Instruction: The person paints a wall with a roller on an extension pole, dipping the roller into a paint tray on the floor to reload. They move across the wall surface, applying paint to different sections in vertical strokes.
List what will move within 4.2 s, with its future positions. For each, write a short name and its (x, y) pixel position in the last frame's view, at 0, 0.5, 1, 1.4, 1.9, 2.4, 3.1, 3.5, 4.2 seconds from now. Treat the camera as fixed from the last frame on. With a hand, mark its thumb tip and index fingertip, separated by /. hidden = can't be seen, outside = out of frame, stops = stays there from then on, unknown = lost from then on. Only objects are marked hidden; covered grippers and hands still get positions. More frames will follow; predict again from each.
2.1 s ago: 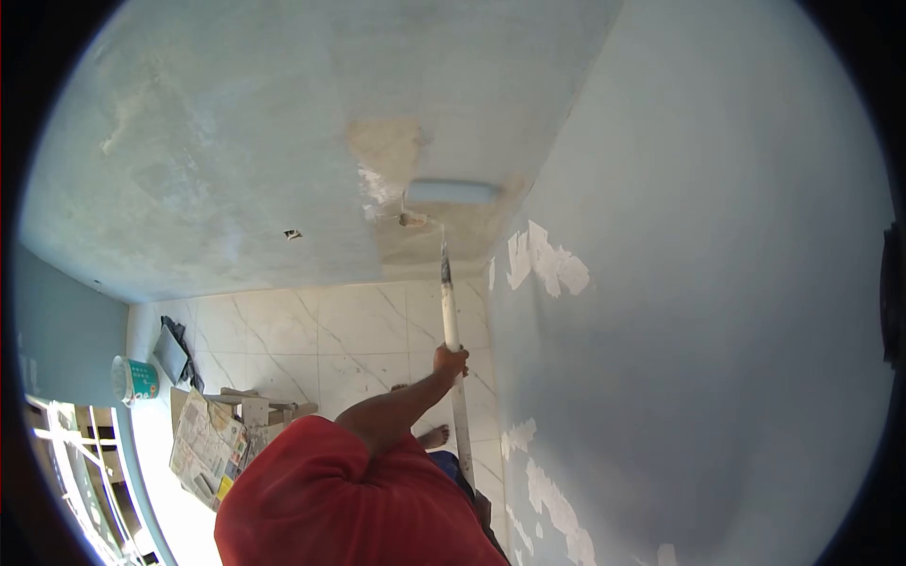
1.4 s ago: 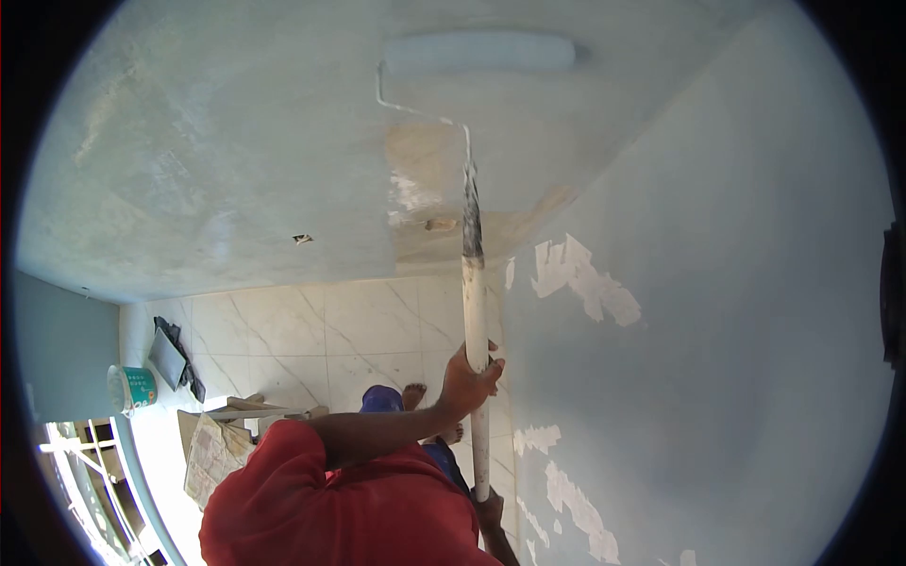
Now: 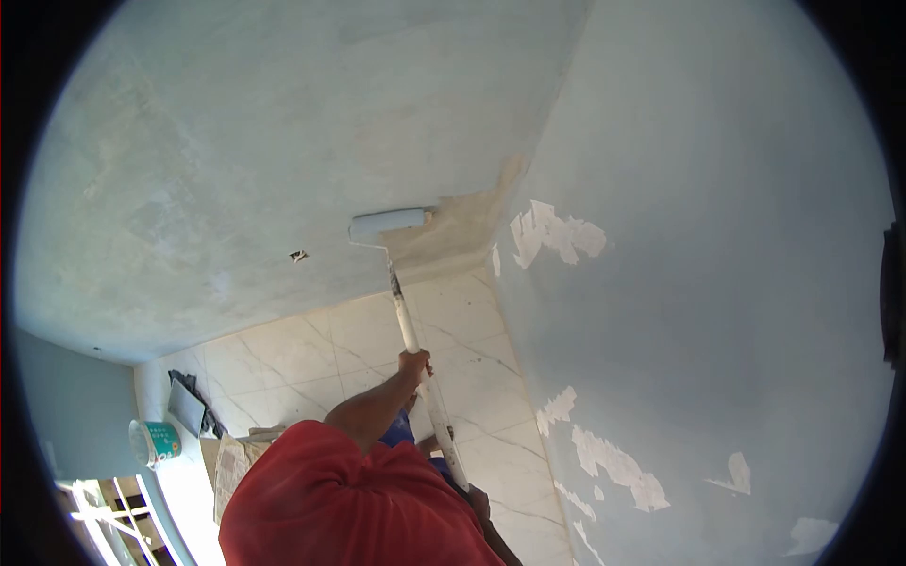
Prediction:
paint roller on extension pole: (412, 344) (402, 260) (405, 341) (409, 303) (353, 224) (405, 341) (411, 337) (422, 335) (394, 351)
left hand: (430, 354)/(427, 354) (420, 298)/(414, 291) (418, 358)/(415, 356) (416, 333)/(411, 333) (380, 265)/(374, 257) (423, 355)/(420, 350) (425, 344)/(421, 345) (431, 334)/(426, 334) (417, 355)/(412, 357)
right hand: (453, 490)/(462, 491) (444, 453)/(452, 454) (441, 501)/(449, 500) (447, 483)/(453, 481) (421, 434)/(429, 429) (441, 518)/(455, 513) (424, 497)/(437, 503) (436, 441)/(442, 442) (443, 534)/(448, 531)

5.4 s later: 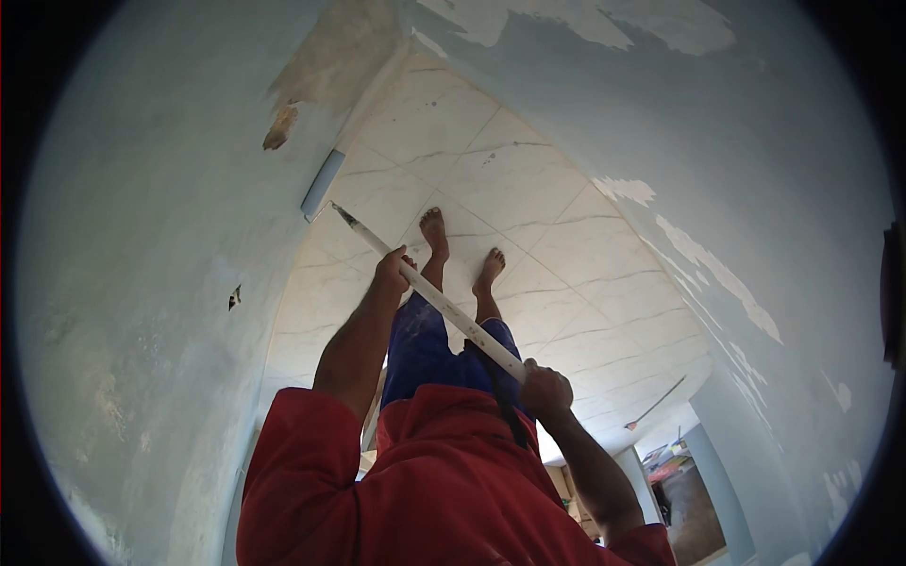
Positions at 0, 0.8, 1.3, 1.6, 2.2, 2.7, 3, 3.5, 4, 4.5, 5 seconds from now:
paint roller on extension pole: (418, 283) (432, 296) (496, 293) (474, 263) (479, 252) (556, 325) (573, 342) (564, 385) (556, 463) (587, 415) (614, 401)
left hand: (402, 247)/(401, 255) (423, 265)/(422, 274) (485, 261)/(482, 267) (478, 237)/(475, 245) (498, 240)/(492, 246) (584, 350)/(562, 335) (518, 532)/(509, 526) outside outside outside outside
right hand: (529, 381)/(533, 377) (537, 400)/(549, 394) (608, 407)/(617, 401) (615, 396)/(620, 393) (592, 395)/(608, 367) (627, 392)/(636, 381) (641, 391)/(649, 384) (628, 408)/(631, 402) (589, 464)/(591, 460) (615, 420)/(616, 415) (648, 414)/(649, 408)

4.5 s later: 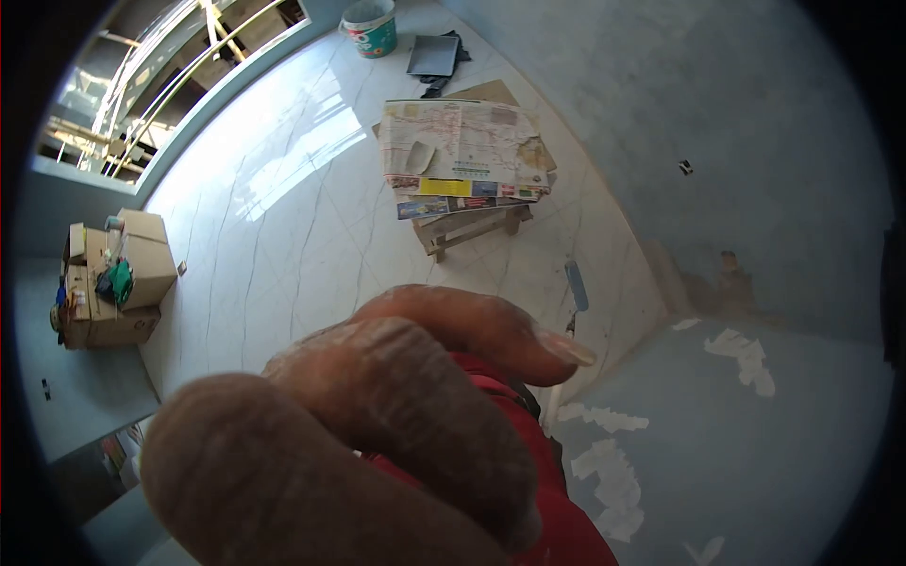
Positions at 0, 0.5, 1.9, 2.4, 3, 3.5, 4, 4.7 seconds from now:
paint roller on extension pole: (561, 385) (569, 413) (505, 181) (356, 98) (368, 32) (405, 41) (416, 37) (429, 30)
left hand: outside/(367, 562) (676, 449)/(721, 432) (310, 299)/(309, 295) (259, 192)/(259, 191) (385, 45)/(382, 55) (415, 58)/(408, 63) (423, 38)/(416, 43) (437, 43)/(426, 45)
right hand: (530, 421)/(533, 420) (535, 458)/(538, 457) (458, 334)/(473, 334) (319, 190)/(332, 187) (350, 37)/(348, 45) (367, 37)/(380, 48) (394, 44)/(406, 50) (419, 25)/(433, 32)

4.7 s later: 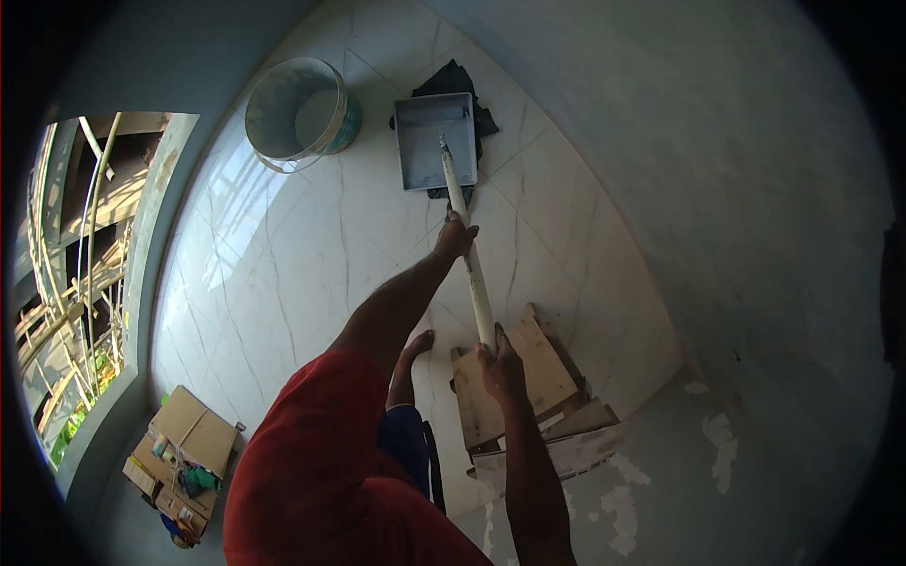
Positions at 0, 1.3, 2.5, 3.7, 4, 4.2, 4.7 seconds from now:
paint roller on extension pole: (464, 233) (468, 287) (461, 286) (457, 322) (434, 367) (420, 410) (436, 511)
left hand: (475, 229)/(449, 213) (477, 288)/(451, 267) (472, 282)/(445, 259) (478, 323)/(470, 324) (462, 374)/(451, 377) (441, 411)/(437, 417) (464, 493)/(449, 487)
right hand: (480, 348)/(500, 328) (486, 406)/(503, 384) (475, 396)/(492, 377) (478, 480)/(499, 466) (441, 508)/(461, 492) (415, 513)/(431, 503) (430, 540)/(444, 536)

